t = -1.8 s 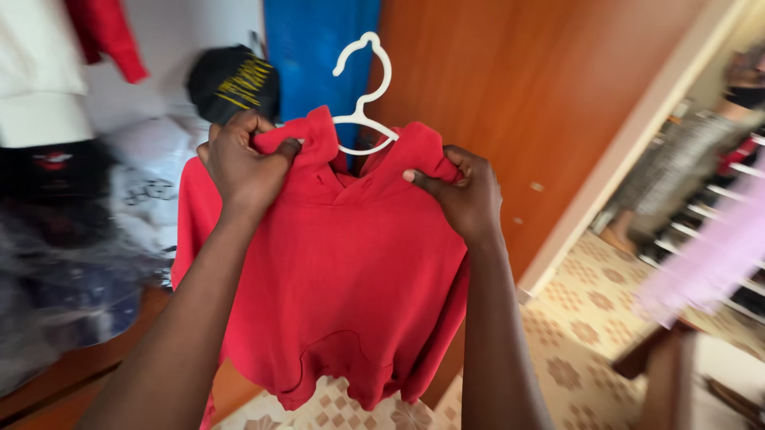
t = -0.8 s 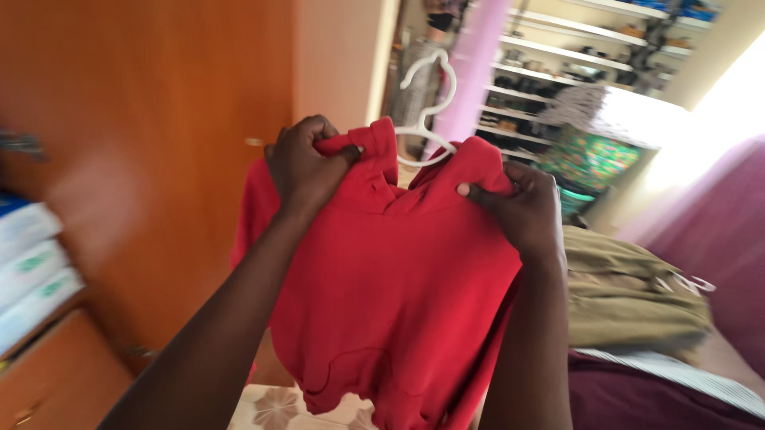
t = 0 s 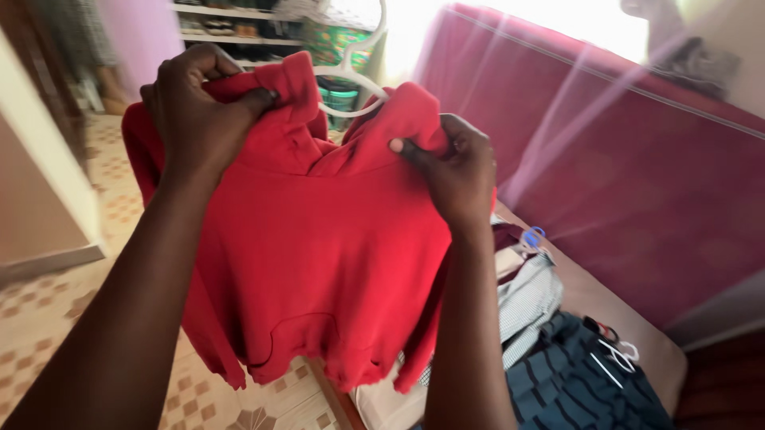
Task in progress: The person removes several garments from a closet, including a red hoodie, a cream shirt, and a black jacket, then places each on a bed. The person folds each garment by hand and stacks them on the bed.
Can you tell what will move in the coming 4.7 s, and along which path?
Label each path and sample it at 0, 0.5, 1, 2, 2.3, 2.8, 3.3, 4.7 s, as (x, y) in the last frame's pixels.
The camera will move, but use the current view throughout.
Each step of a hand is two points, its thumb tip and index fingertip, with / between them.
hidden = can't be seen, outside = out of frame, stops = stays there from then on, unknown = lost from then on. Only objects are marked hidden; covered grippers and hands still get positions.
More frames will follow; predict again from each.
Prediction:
plain red hoodie on white hanger: (325, 239) (343, 190) (318, 166) (291, 129) (314, 117) (323, 102) (310, 94) (403, 137)
left hand: (267, 94)/(235, 85) (312, 30)/(290, 12) (287, 18)/(269, 4) (270, 0)/outside (291, 5)/outside outside outside (423, 53)/(420, 49)
right hand: (390, 139)/(412, 130) (397, 75)/(422, 75) (360, 68)/(379, 68) (320, 29)/(332, 32) (334, 27)/(344, 26) (329, 17)/(340, 12) (321, 5)/outside (440, 76)/(446, 72)

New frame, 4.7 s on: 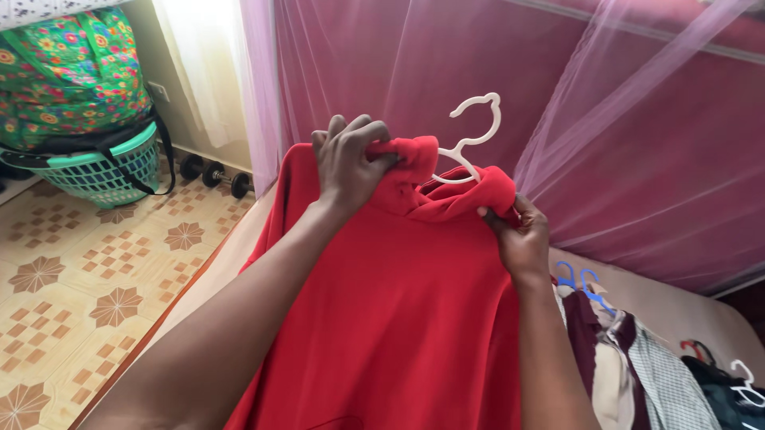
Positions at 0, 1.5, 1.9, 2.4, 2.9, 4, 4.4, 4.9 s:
plain red hoodie on white hanger: (394, 311) (389, 304) (389, 294) (373, 315) stops
left hand: (395, 155)/(382, 149) (380, 229)/(382, 194) (390, 220)/(378, 198) (395, 245)/(395, 217) (420, 220)/(420, 214) unknown
right hand: (479, 209)/(487, 189) (433, 247)/(452, 235) (435, 239)/(452, 239) (422, 243)/(438, 227) (435, 223)/(432, 219) unknown

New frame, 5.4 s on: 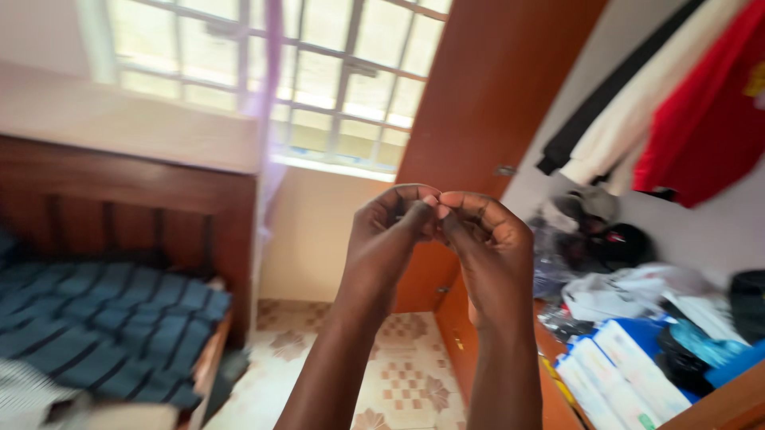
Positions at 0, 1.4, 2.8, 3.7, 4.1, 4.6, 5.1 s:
red Big G logo hoodie on white hanger: (711, 113) (711, 113) (711, 113) (711, 113) (715, 84) (737, 80) outside
left hand: (429, 199)/(436, 197) (594, 97)/(599, 97) (685, 29)/(689, 11) (711, 31)/(707, 3) (728, 34)/outside outside outside
right hand: (446, 210)/(443, 200) (599, 102)/(603, 99) (689, 19)/(697, 9) (719, 18)/(735, 5) (734, 12)/outside outside outside

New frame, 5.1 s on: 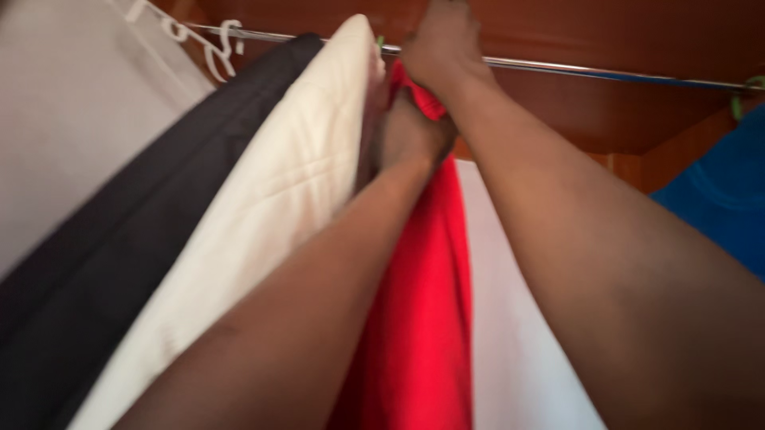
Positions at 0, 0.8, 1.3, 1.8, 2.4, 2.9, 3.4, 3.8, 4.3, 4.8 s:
red Big G logo hoodie on white hanger: (418, 299) (417, 253) (412, 259) (423, 238) (436, 238) (464, 297) hidden hidden hidden hidden
left hand: (453, 104)/(426, 95) (459, 102)/(417, 104) (436, 137)/(405, 125) (457, 136)/(428, 124) (512, 177)/(469, 143) (527, 170)/(479, 136) unknown
right hand: (417, 40)/(429, 21) (411, 92)/(414, 89) (410, 104)/(417, 108) (433, 101)/(437, 103) (478, 123)/(482, 128) (522, 93)/(528, 97) unknown

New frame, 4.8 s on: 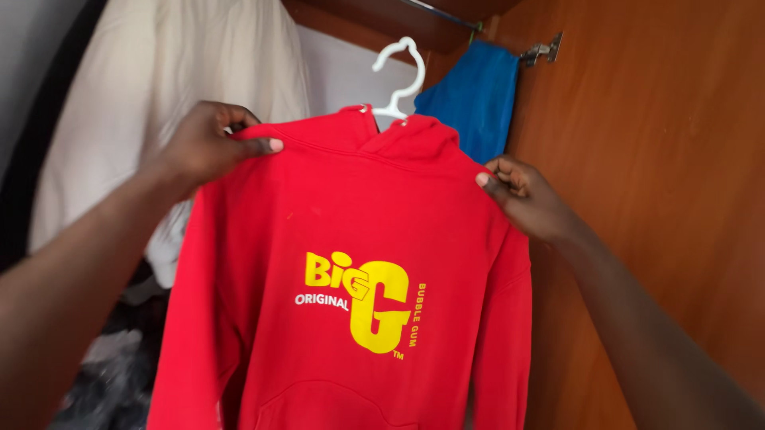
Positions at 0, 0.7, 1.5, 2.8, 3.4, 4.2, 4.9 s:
red Big G logo hoodie on white hanger: (353, 299) (381, 297) (362, 349) (390, 383) (395, 398) outside outside
left hand: (277, 146)/(268, 143) (317, 146)/(324, 146) (343, 206)/(324, 198) (392, 243)/(378, 233) (393, 252)/(382, 243) (623, 311)/(602, 297) outside
right hand: (477, 174)/(475, 183) (486, 178)/(492, 177) (456, 228)/(458, 214) (481, 267)/(476, 223) (499, 256)/(510, 227) outside unknown

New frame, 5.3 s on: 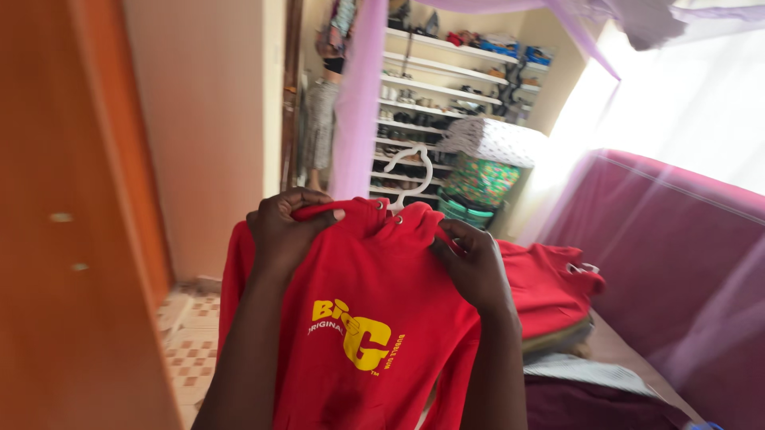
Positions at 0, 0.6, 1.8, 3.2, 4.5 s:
red Big G logo hoodie on white hanger: (356, 328) (418, 288) (447, 216) (441, 158) (489, 192)
left hand: (341, 214)/(327, 202) (420, 188)/(414, 176) (467, 159)/(464, 153) (459, 124)/(458, 120) (511, 165)/(510, 163)
right hand: (435, 247)/(437, 230) (501, 219)/(504, 207) (511, 186)/(517, 179) (479, 146)/(487, 144) (533, 186)/(542, 184)

